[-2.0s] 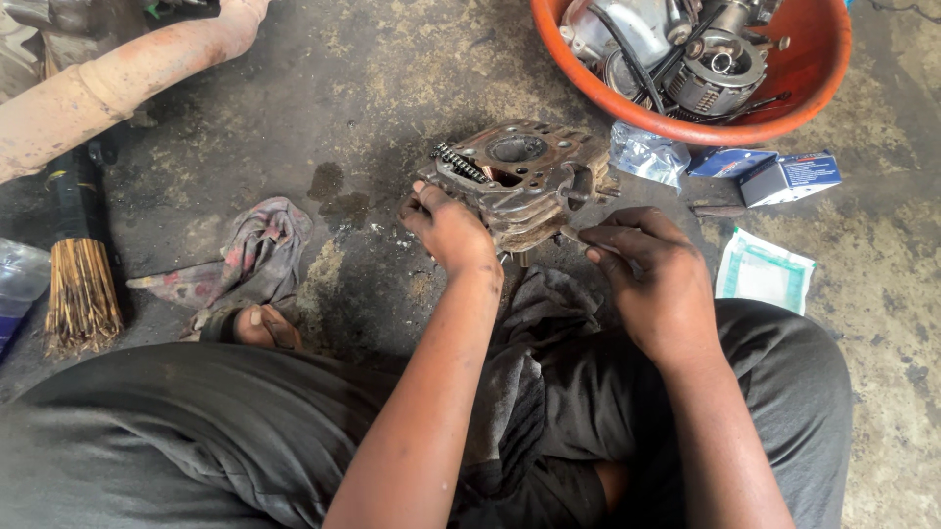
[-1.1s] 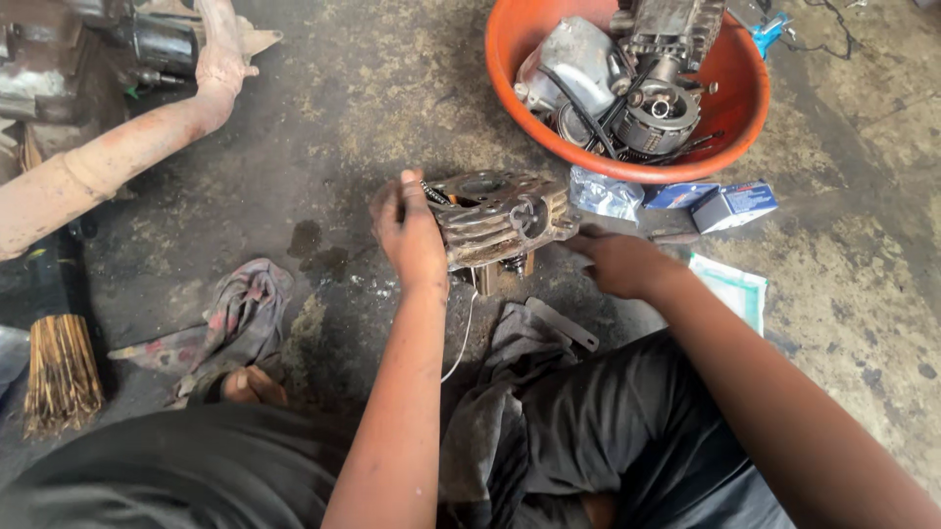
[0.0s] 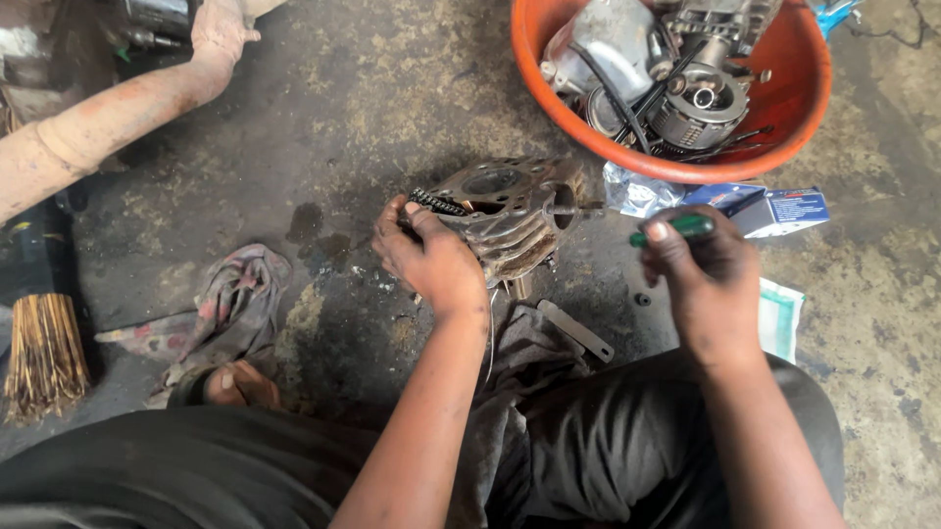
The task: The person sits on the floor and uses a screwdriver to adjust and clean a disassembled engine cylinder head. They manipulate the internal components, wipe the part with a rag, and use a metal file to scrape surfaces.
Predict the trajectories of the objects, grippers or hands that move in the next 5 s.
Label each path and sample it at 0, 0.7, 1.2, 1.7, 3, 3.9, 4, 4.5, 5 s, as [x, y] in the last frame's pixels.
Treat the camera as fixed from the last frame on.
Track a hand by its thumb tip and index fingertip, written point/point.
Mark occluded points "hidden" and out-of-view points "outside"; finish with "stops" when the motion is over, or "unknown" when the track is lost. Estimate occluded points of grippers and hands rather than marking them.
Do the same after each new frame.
engine cylinder head: [503, 217] [508, 218] [508, 223] [502, 229] [504, 222] [515, 224] [519, 224] [527, 218] [521, 212]
green-handled screwdriver: [647, 237] [601, 262] [616, 241] [646, 242] [598, 237] [640, 247] [626, 252] [620, 246] [616, 231]
left hand: [414, 209]/[401, 202] [415, 205]/[404, 200] [417, 205]/[404, 199] [423, 209]/[408, 202] [414, 198]/[396, 192] [414, 201]/[401, 195] [416, 198]/[406, 189] [446, 186]/[457, 182] [444, 183]/[455, 183]
right hand: [649, 227]/[650, 231] [604, 277]/[597, 258] [611, 246]/[604, 237] [648, 248]/[640, 241] [592, 245]/[586, 247] [627, 243]/[630, 240] [617, 251]/[614, 248] [609, 241]/[602, 240] [601, 220]/[592, 225]

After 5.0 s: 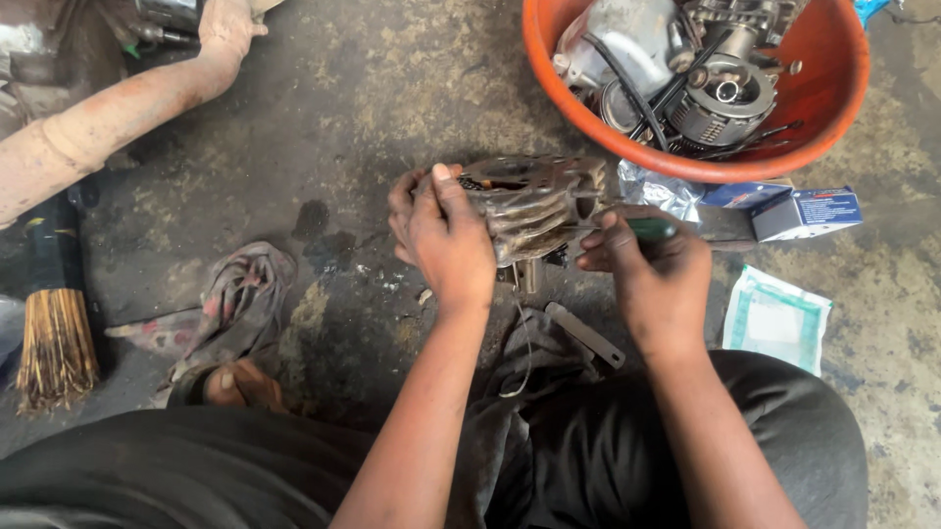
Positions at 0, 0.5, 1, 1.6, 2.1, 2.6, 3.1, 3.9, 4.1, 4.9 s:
engine cylinder head: [526, 209] [547, 216] [543, 214] [529, 217] [533, 217] [533, 217] [537, 222] [534, 216] [532, 215] [523, 213]
green-handled screwdriver: [625, 229] [631, 254] [647, 246] [629, 255] [649, 253] [670, 239] [652, 253] [655, 244] [644, 262] [669, 254]
left hand: [445, 179]/[458, 179] [483, 180]/[495, 175] [475, 180]/[487, 188] [455, 186]/[460, 191] [465, 187]/[463, 191] [460, 189]/[463, 199] [465, 187]/[466, 192] [463, 186]/[464, 196] [464, 180]/[466, 191] [449, 181]/[451, 188]
right hand: [609, 217]/[600, 222] [621, 245]/[609, 253] [637, 233]/[630, 241] [612, 243]/[599, 250] [629, 236]/[619, 241] [643, 220]/[625, 232] [624, 231]/[610, 239] [633, 229]/[615, 240] [615, 253]/[598, 266] [642, 243]/[627, 245]

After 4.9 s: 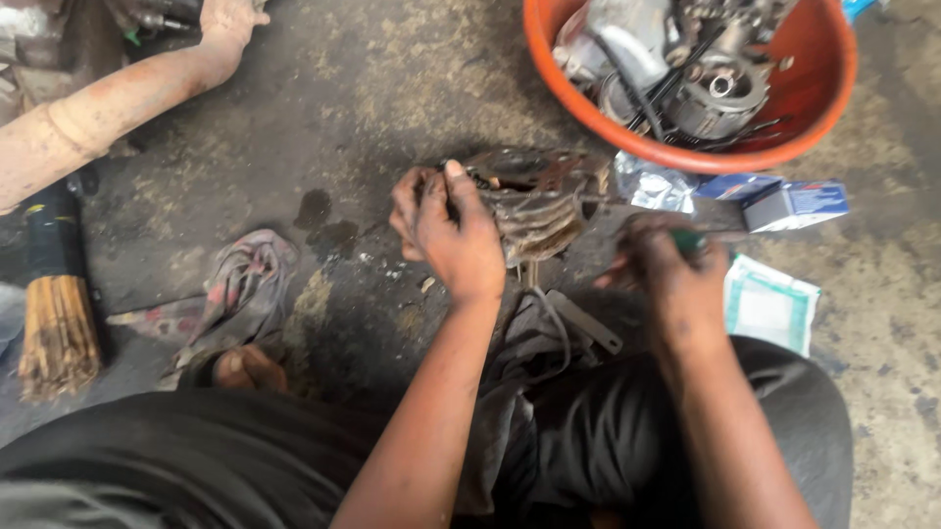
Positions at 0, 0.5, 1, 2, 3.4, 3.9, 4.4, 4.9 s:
engine cylinder head: [529, 203] [529, 205] [529, 206] [537, 202] [531, 205] [540, 214] [583, 228] [587, 227]
green-handled screwdriver: [673, 242] [650, 246] [633, 272] [693, 275] [592, 253] [581, 263] [614, 282] [618, 281]
left hand: [457, 170]/[457, 178] [456, 171]/[454, 181] [451, 171]/[448, 179] [456, 166]/[461, 180] [451, 170]/[454, 181] [480, 173]/[475, 188] [569, 191]/[553, 199] [568, 190]/[552, 196]
right hand: [647, 231]/[633, 233] [628, 232]/[612, 234] [601, 258]/[583, 260] [674, 249]/[655, 246] [596, 267]/[582, 249] [595, 284]/[580, 267] [622, 297]/[617, 295] [625, 287]/[619, 291]

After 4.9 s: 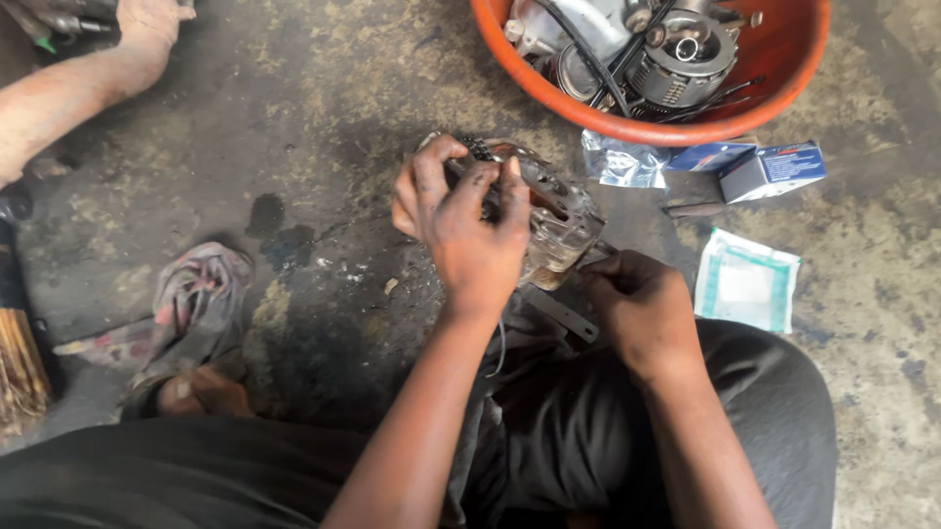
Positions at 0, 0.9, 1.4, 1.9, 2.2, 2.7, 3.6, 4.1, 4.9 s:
engine cylinder head: [541, 215] [540, 205] [538, 208] [548, 207] [542, 205] [557, 218] [559, 219] [567, 218] [569, 218]
green-handled screwdriver: [579, 269] [559, 278] [556, 276] [576, 271] [589, 267] [587, 280] [588, 260] [595, 257] [601, 268]
left hand: [518, 175]/[501, 182] [510, 167]/[495, 179] [514, 171]/[500, 179] [518, 169]/[500, 178] [509, 163]/[495, 170] [542, 171]/[525, 178] [552, 156]/[535, 160] stops
right hand: [586, 275]/[580, 279] [572, 291]/[564, 286] [573, 296]/[567, 289] [582, 285]/[574, 278] [611, 282]/[600, 271] [610, 289]/[605, 288] [609, 282]/[598, 269] [606, 269]/[605, 268] [621, 284]/[617, 280]

